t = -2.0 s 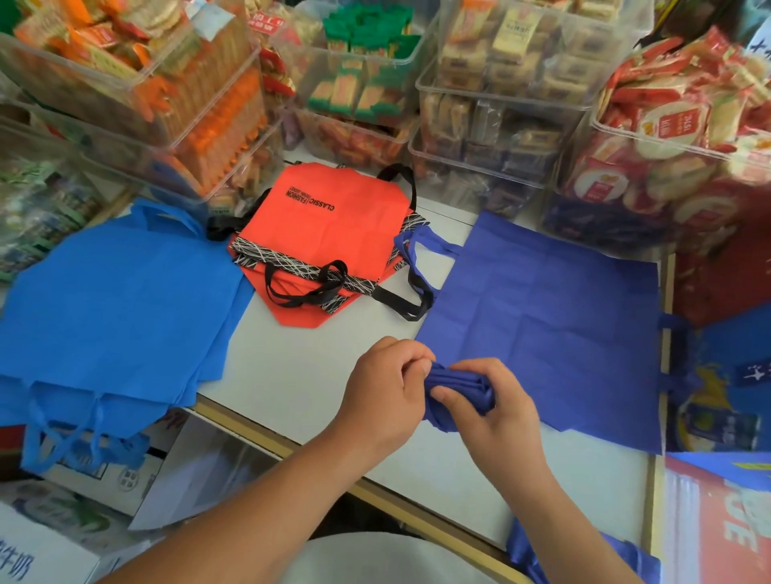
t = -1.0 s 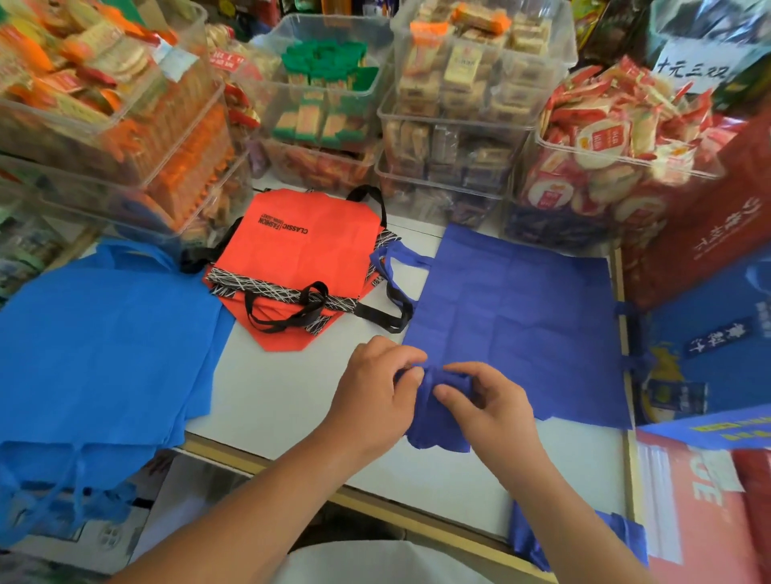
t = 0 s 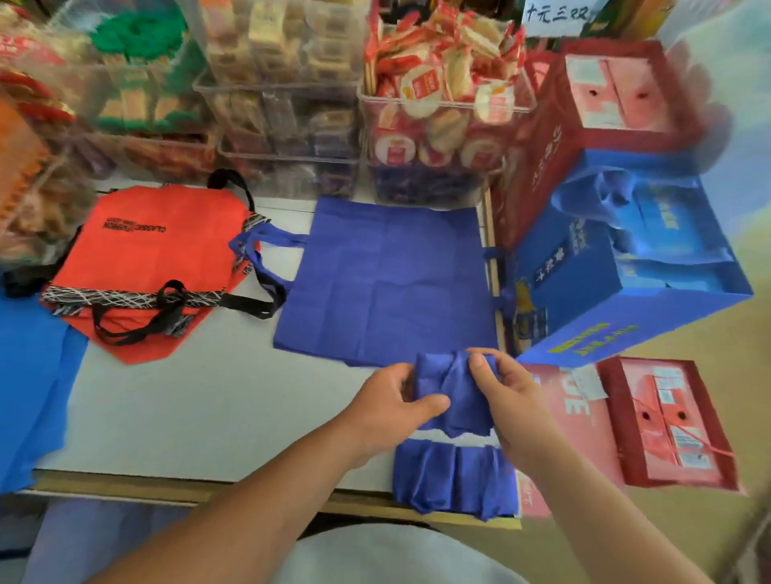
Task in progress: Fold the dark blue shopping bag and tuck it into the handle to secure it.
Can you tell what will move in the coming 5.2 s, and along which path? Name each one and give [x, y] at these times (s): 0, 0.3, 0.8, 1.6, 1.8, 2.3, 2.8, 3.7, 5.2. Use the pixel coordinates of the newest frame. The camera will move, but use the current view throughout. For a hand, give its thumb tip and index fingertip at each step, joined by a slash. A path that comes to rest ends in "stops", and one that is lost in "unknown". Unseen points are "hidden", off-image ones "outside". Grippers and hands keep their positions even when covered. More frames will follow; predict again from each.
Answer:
dark blue bag folded into a bundle: [454, 390] [484, 405] [467, 407] [497, 419] stops
dark blue shopping bag: [388, 282] [388, 282] [388, 282] [388, 282] [391, 281] [264, 315] [274, 323] [230, 373] [239, 398]
left hand: [446, 394]/[437, 383] [475, 403]/[464, 404] [409, 468]/[390, 438] [306, 333]/[279, 327] [305, 343]/[293, 339] [198, 294]/[200, 293] [221, 430]/[226, 395] [136, 327]/[132, 330] [153, 374]/[146, 376]
right hand: [470, 354]/[464, 356] [494, 408]/[497, 402] [468, 417]/[467, 383] [419, 367]/[428, 395] [400, 373]/[414, 405] [301, 371]/[314, 352] [285, 390]/[301, 368] [293, 416]/[293, 414] [305, 418]/[315, 413]

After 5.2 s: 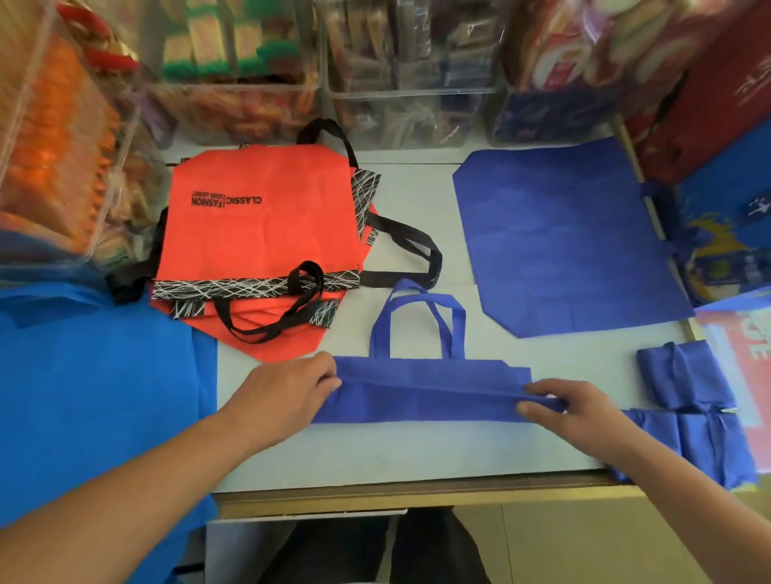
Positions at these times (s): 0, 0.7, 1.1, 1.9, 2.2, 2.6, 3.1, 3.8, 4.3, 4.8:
dark blue shopping bag: [424, 389] [422, 392] [416, 400] [419, 364] [432, 360] [431, 373] [450, 366] [453, 347] [442, 368] [417, 397]
left hand: [333, 376]/[324, 379] [356, 432]/[361, 377] [347, 428]/[359, 389] [358, 423]/[345, 383] [394, 424]/[377, 387] [378, 429]/[350, 444] [422, 346]/[418, 363] [413, 398]/[418, 366] [388, 426]/[412, 396] [391, 378]/[392, 380]
right hand: [519, 404]/[522, 396] [502, 373]/[500, 362] [482, 380]/[482, 375] [497, 294]/[520, 256] [425, 378]/[432, 348] [430, 380]/[431, 350] [442, 385]/[429, 389] [463, 307]/[466, 290] [459, 326]/[458, 312] [442, 348]/[420, 359]

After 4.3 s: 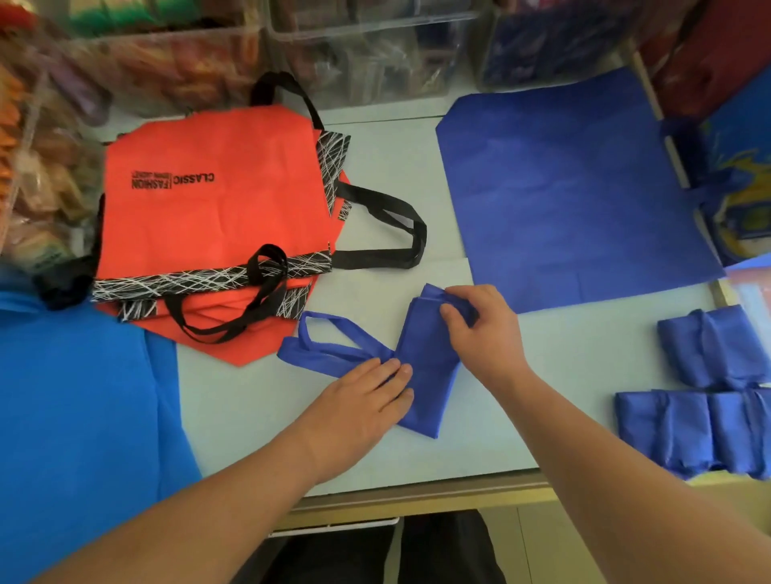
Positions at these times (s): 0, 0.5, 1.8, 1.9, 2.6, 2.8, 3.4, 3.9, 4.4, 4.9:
dark blue shopping bag: [428, 361] [395, 396] [409, 401] [417, 398] [722, 505] [759, 547] [678, 416] [582, 376] [452, 440] [423, 426]
left hand: [375, 424]/[400, 390] [370, 375]/[374, 376] [410, 416]/[390, 337] [428, 420]/[399, 325] [695, 474]/[682, 421] [675, 487]/[680, 478] [508, 576]/[511, 527] [446, 510]/[415, 504] [316, 413]/[302, 434] [348, 389]/[325, 426]
right hand: [448, 307]/[447, 291] [428, 336]/[404, 349] [411, 358]/[413, 351] [428, 355]/[419, 340] [745, 368]/[735, 417] outside [612, 326]/[617, 333] [545, 289]/[543, 293] [451, 373]/[449, 370] [439, 395]/[434, 378]

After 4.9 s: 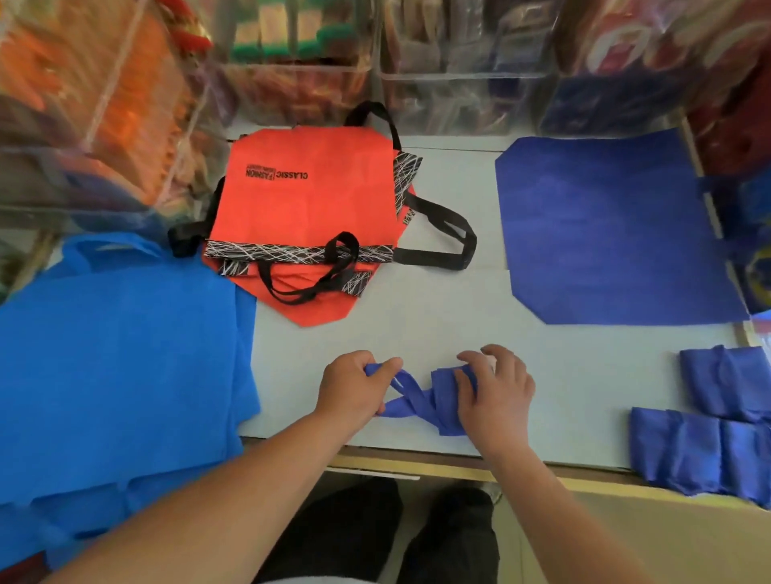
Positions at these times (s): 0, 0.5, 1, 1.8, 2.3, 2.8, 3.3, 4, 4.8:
dark blue shopping bag: [453, 400] [436, 404] [438, 396] [436, 397] [437, 397] [432, 391] [430, 390] [459, 405] [536, 369]
left hand: [396, 355]/[372, 382] [391, 365]/[370, 385] [386, 414]/[384, 405] [399, 358]/[380, 371] [389, 366]/[379, 380] [374, 355]/[364, 370] [377, 370]/[371, 385] [403, 365]/[386, 382] [508, 333]/[505, 348]
right hand: [469, 379]/[467, 364] [402, 393]/[434, 381] [412, 377]/[422, 338] [413, 381]/[418, 352] [412, 384]/[419, 347] [398, 378]/[419, 340] [409, 381]/[418, 345] [450, 376]/[490, 374] [521, 384]/[531, 360]

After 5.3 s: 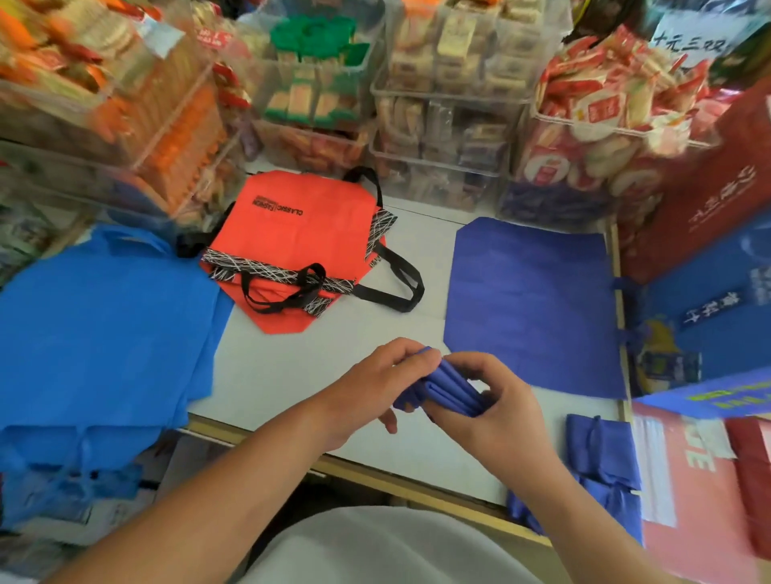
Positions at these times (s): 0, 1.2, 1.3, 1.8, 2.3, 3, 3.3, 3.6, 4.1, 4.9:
dark blue shopping bag: [446, 388] [449, 382] [450, 380] [442, 391] [449, 380] [449, 400] [446, 391] [453, 384] [474, 380] [471, 373]
left hand: [436, 349]/[440, 363] [415, 371]/[406, 369] [411, 365]/[406, 371] [426, 353]/[419, 360] [423, 350]/[414, 354] [420, 374]/[416, 372] [416, 359]/[419, 359] [430, 349]/[425, 349] [434, 352]/[441, 357] [437, 345]/[433, 353]
right hand: [430, 405]/[442, 371] [442, 366]/[457, 353] [443, 365]/[460, 353] [431, 384]/[441, 378] [434, 379]/[440, 348] [446, 395]/[430, 369] [438, 383]/[424, 371] [434, 384]/[440, 365] [448, 394]/[454, 361] [450, 384]/[464, 351]

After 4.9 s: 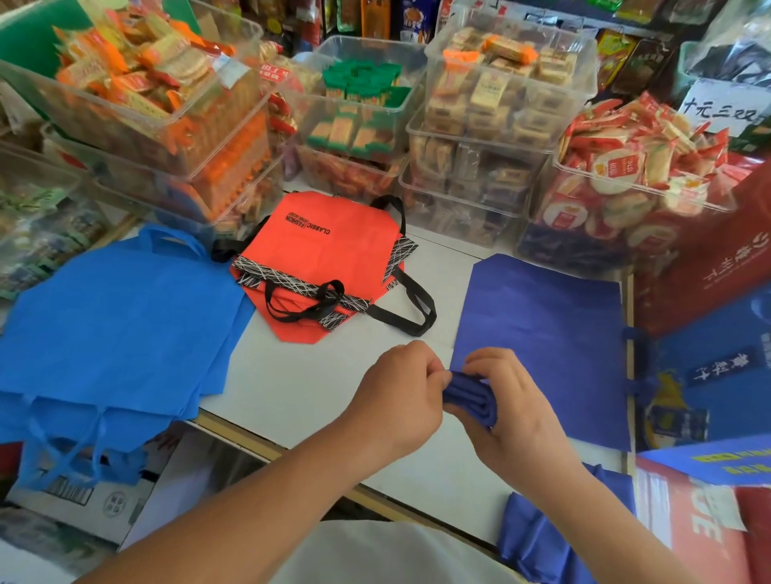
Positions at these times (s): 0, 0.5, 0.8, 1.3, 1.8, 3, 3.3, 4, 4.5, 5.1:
dark blue shopping bag: [470, 396] [454, 394] [423, 395] [458, 409] [578, 448] [551, 461] [546, 472] stops
dark blue shopping bag: [542, 344] [542, 344] [542, 344] [542, 344] [542, 344] [542, 344] [542, 344] [549, 343] [464, 316] [359, 342]
left hand: [441, 366]/[436, 373] [424, 361]/[428, 367] [401, 370]/[412, 347] [462, 383]/[468, 366] [569, 441]/[560, 434] [548, 468]/[538, 457] [545, 482]/[525, 466] [483, 380]/[468, 377] [451, 369]/[447, 382] [321, 403]/[323, 362]
right hand: [449, 405]/[465, 375] [455, 400]/[441, 383] [436, 379]/[441, 364] [478, 385]/[469, 378] [594, 460]/[588, 455] [619, 529]/[621, 522] [576, 507]/[581, 478] [574, 423]/[569, 418] [465, 406]/[476, 366] [429, 419]/[426, 431]

